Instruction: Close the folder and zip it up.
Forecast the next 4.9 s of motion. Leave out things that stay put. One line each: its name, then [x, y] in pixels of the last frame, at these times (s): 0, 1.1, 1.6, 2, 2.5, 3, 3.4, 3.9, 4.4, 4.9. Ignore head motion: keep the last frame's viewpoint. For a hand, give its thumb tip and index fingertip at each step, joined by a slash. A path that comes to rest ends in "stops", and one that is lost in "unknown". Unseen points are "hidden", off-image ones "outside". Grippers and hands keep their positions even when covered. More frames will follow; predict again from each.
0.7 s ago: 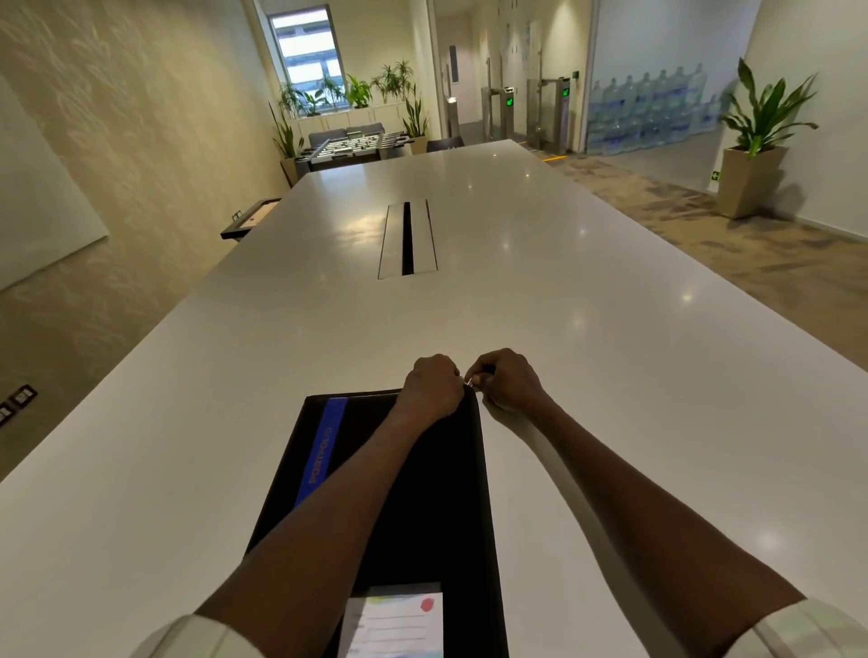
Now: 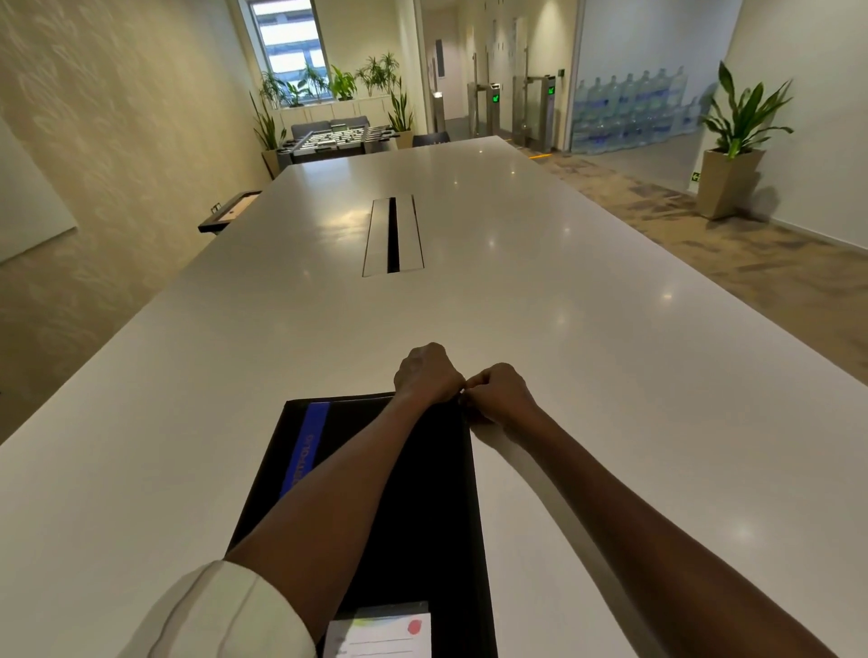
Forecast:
left hand: [458, 383]/[444, 378] [378, 384]/[377, 377] [371, 377]/[369, 375] [391, 389]/[377, 387] [380, 388]/[374, 381] [357, 374]/[358, 370] [357, 391]/[343, 380] [343, 386]/[331, 386] [331, 383]/[317, 408] [334, 381]/[321, 405]
right hand: [473, 404]/[476, 409] [440, 417]/[475, 406] [449, 417]/[482, 410] [405, 404]/[416, 388] [400, 411]/[413, 389] [399, 411]/[414, 388] [401, 412]/[414, 388] [344, 389]/[364, 384] [363, 385]/[371, 367] [407, 363]/[406, 354]

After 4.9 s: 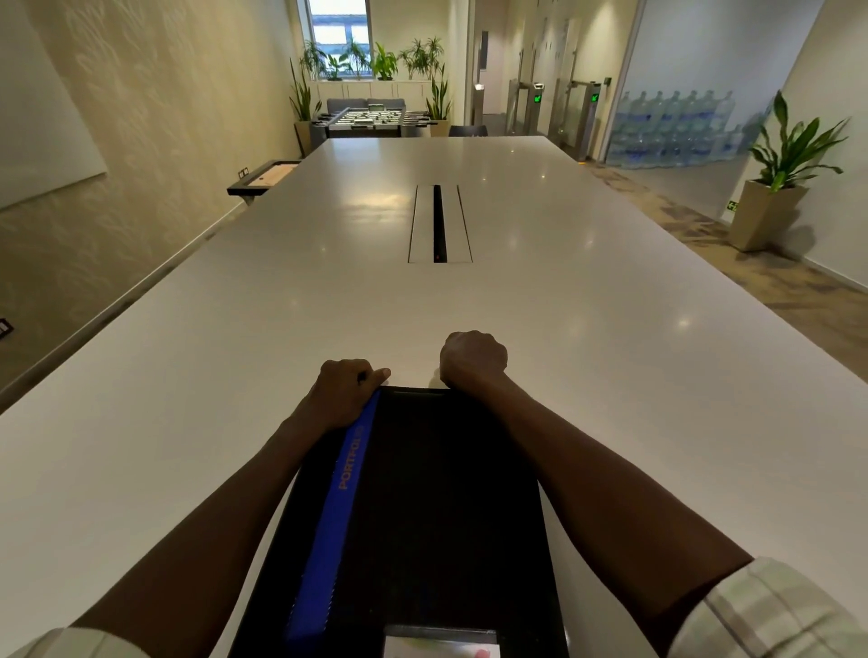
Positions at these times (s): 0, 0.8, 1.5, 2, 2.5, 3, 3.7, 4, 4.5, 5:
black zip portfolio folder with blue stripe: [414, 535] [415, 536] [425, 534] [425, 536] [426, 533] [425, 529] [407, 582] [404, 600] [311, 598] [49, 597]
left hand: [384, 368]/[368, 391] [362, 375]/[356, 392] [355, 372]/[363, 389] [329, 370]/[333, 358] [329, 376]/[327, 358] [308, 388]/[312, 378] [291, 493]/[281, 476] [272, 555]/[253, 544] [176, 586]/[182, 563] outside
right hand: [462, 359]/[458, 349] [466, 367]/[460, 361] [382, 371]/[393, 356] [362, 367]/[371, 353] [361, 370]/[367, 361] [416, 362]/[414, 369] [504, 582]/[543, 525] [509, 627]/[553, 601] [404, 649]/[471, 567] [105, 629]/[208, 548]

